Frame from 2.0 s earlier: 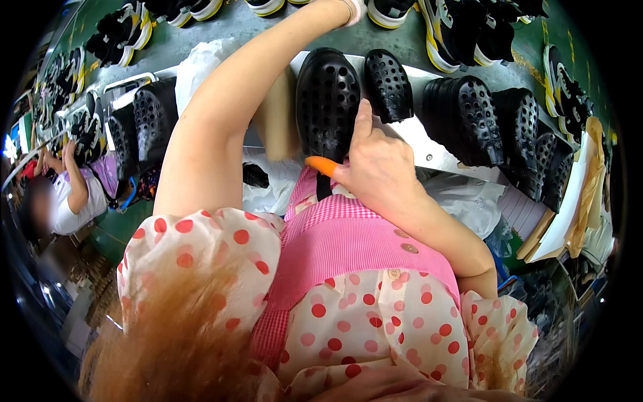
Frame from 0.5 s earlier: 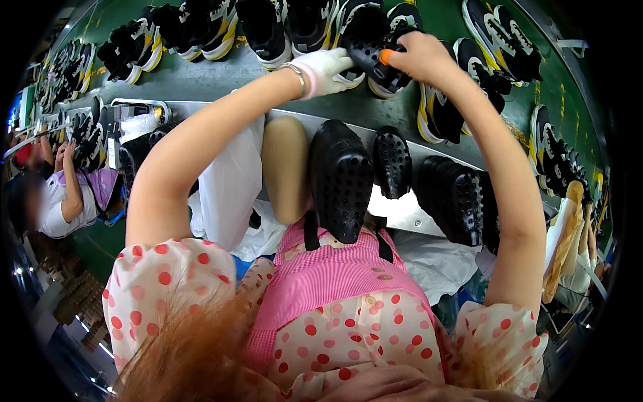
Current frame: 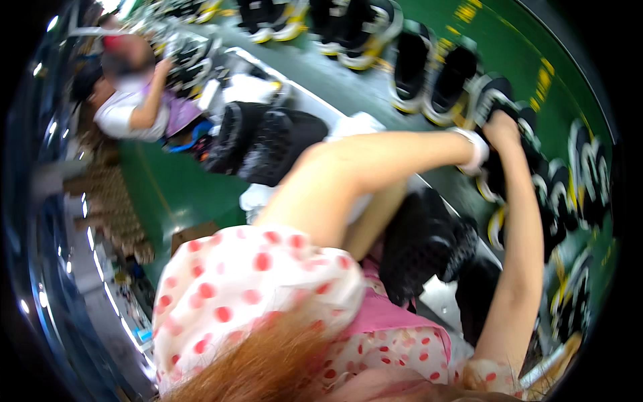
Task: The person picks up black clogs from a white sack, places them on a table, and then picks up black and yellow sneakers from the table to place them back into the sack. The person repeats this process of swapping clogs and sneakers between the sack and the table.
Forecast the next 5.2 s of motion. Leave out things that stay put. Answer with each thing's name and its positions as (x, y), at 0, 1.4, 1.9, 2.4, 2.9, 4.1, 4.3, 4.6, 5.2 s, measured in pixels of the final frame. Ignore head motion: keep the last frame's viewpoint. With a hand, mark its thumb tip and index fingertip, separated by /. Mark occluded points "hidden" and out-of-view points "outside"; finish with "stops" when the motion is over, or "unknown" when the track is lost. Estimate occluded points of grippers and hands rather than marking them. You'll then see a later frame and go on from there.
black perforated shoe insert: (417, 259) (454, 268) (490, 180) (485, 147) (481, 98) hidden hidden hidden hidden
black perforated shoe insert: hidden (401, 255) (401, 255) (401, 255) (401, 255) (401, 255) (401, 255) (401, 255) (414, 252)
black and yellow sneaker: hidden hidden hidden (476, 99) (464, 103) (469, 149) (466, 149) (400, 90) (400, 90)
left hand: (464, 170)/(464, 161) (451, 183)/(463, 155) (489, 152)/(497, 157) (463, 159)/(461, 145) (464, 161)/(460, 148) (502, 141)/(506, 130) (502, 141)/(504, 131) (507, 161)/(517, 126) (448, 169)/(447, 134)
right hand: (481, 122)/(483, 120) (450, 276)/(461, 283) (481, 211)/(500, 211) (498, 142)/(507, 166) (467, 105)/(469, 103) (455, 209)/(464, 199) (460, 228)/(473, 220) (436, 262)/(466, 254) (383, 285)/(422, 278)

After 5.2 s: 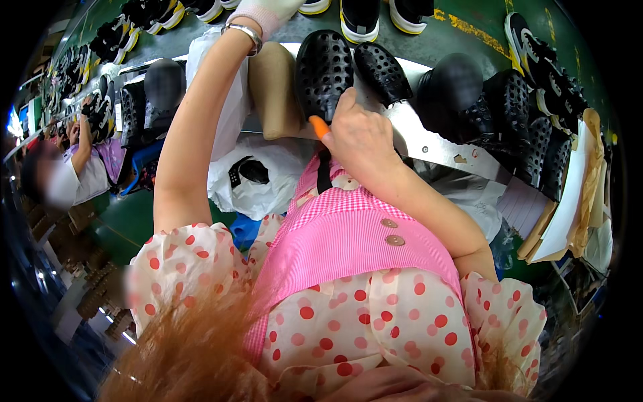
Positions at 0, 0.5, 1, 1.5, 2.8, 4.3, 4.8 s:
black perforated shoe insert: (325, 75) (344, 8) (357, 10) outside hidden hidden hidden
black perforated shoe insert: hidden (324, 79) (324, 79) (324, 79) (395, 26) outside outside
left hand: outside outside (341, 4)/(332, 13) outside outside outside (381, 14)/(377, 5)
right hand: (317, 125)/(353, 97) (357, 43)/(388, 32) (375, 15)/(397, 17) outside (432, 74)/(449, 48) outside outside

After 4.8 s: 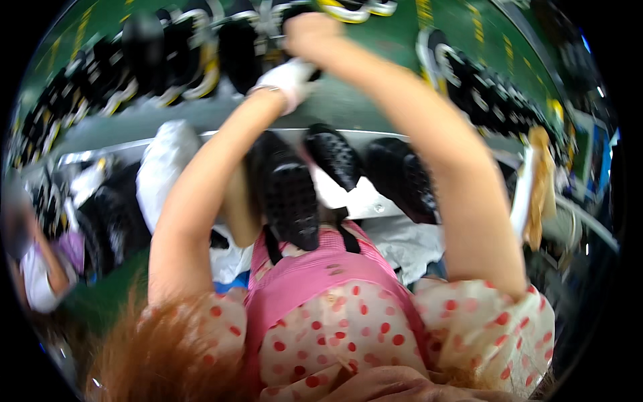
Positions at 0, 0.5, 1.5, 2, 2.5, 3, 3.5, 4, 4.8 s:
large white woven sack: (229, 256) (229, 256) (216, 282) (207, 245) (209, 250) (209, 250) (209, 250) (211, 249) (216, 240)
stack of black perforated shoe inserts: hidden hidden (210, 237) (210, 237) (213, 228) (213, 253) (210, 233) (210, 236) (206, 239)
left hand: (317, 84)/(312, 70) (311, 87)/(302, 78) (214, 299)/(211, 292) (218, 266)/(216, 260) (201, 233)/(209, 227) (202, 253)/(204, 247) (210, 236)/(208, 235) (194, 245)/(192, 243) (218, 246)/(212, 242)
right hand: (295, 46)/(300, 39) (292, 38)/(289, 38) (301, 284)/(278, 284) (235, 262)/(227, 252) (218, 240)/(215, 222) (216, 264)/(214, 240) (219, 243)/(212, 222) (209, 234)/(208, 227) (210, 243)/(207, 230)

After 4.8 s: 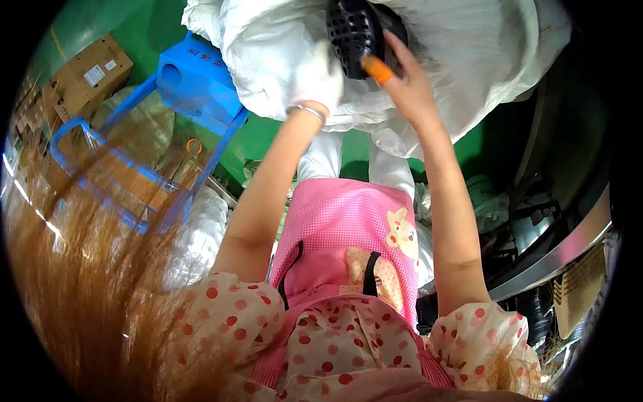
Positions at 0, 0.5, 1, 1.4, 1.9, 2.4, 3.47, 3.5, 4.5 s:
large white woven sack: (382, 70) (374, 52) (377, 65) stops
black perforated shoe insert: hidden hidden hidden hidden (334, 46) (355, 63) (301, 91) (304, 87) (394, 46)
left hand: (332, 62)/(327, 44) outside outside outside (304, 47)/(323, 34) (335, 65)/(348, 37) (271, 26)/(322, 29) (266, 23)/(320, 26) outside
right hand: (372, 60)/(387, 36) outside outside outside (360, 46)/(344, 47) (387, 60)/(349, 50) (394, 77)/(360, 79) (405, 74)/(363, 77) (402, 50)/(403, 32)

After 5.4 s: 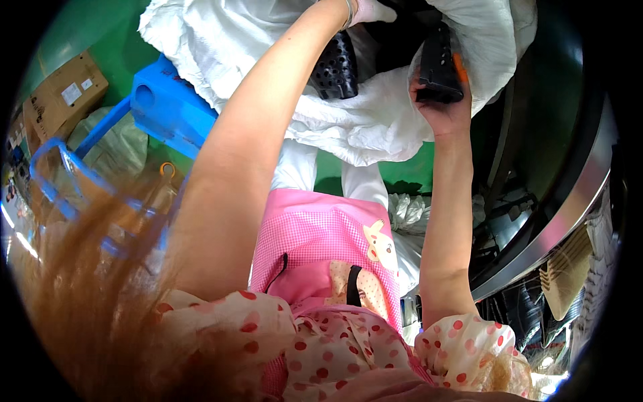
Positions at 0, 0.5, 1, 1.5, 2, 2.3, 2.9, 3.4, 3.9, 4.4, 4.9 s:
stack of black perforated shoe inserts: (336, 68) (336, 68) (333, 55) (322, 68) (315, 52) (322, 60) (318, 43) (318, 43) (318, 43) (347, 96) (329, 63)
black perforated shoe insert: (438, 65) (415, 86) (396, 93) (386, 77) (391, 83) (397, 56) (461, 75) (472, 71) (387, 64) (399, 109) (407, 91)
left hand: (397, 13)/outside (302, 26)/outside (312, 84)/(325, 51) (320, 103)/(326, 66) (327, 134)/(347, 80) (322, 107)/(324, 54) (388, 48)/(379, 33) (329, 58)/(347, 56) (262, 68)/(325, 73) (361, 120)/(319, 73) (340, 64)/(308, 46)
right hand: (460, 58)/(439, 50) (451, 88)/(437, 79) (410, 85)/(407, 78) (391, 72)/(390, 66) (412, 59)/(398, 55) (419, 36)/(426, 28) (472, 59)/(484, 56) (493, 71)/(496, 53) (397, 79)/(395, 70) (395, 102)/(402, 99) (427, 81)/(418, 71)

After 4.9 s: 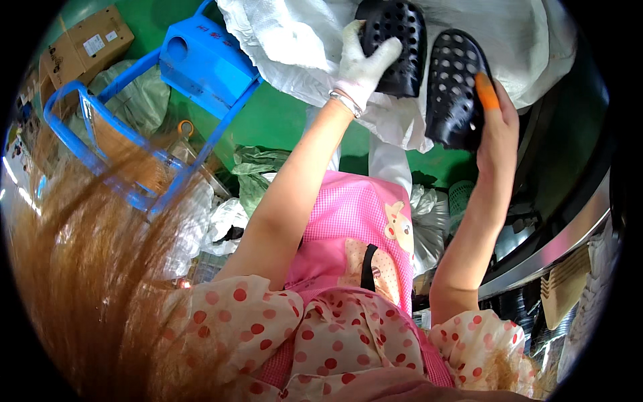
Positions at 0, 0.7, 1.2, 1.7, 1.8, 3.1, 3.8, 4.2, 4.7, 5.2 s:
large white woven sack: (402, 60) (402, 60) (402, 60) (402, 60) (402, 60) (402, 60) (402, 60) (402, 60) (384, 60) (422, 70)
stack of black perforated shoe inserts: (392, 45) (401, 31) (398, 34) (281, 144) (277, 162) (218, 147) (216, 142) (217, 139) (217, 139) hidden
black perforated shoe insert: (457, 88) (418, 92) (396, 89) (280, 248) (272, 262) (217, 151) (225, 172) (286, 171) (413, 126) (408, 53)
left hand: (400, 49)/(369, 25) (397, 48)/(371, 21) (361, 11)/(348, 25) (232, 169)/(248, 149) (234, 189)/(249, 172) (196, 158)/(202, 145) (202, 159)/(212, 158) (287, 173)/(293, 165) (383, 31)/(359, 7) outside
right hand: (477, 84)/(469, 74) (440, 104)/(438, 86) (415, 88)/(413, 72) (286, 256)/(294, 247) (272, 262)/(275, 254) (210, 154)/(208, 145) (223, 172)/(226, 168) (283, 168)/(288, 154) (424, 122)/(429, 112) (423, 28)/(424, 20)

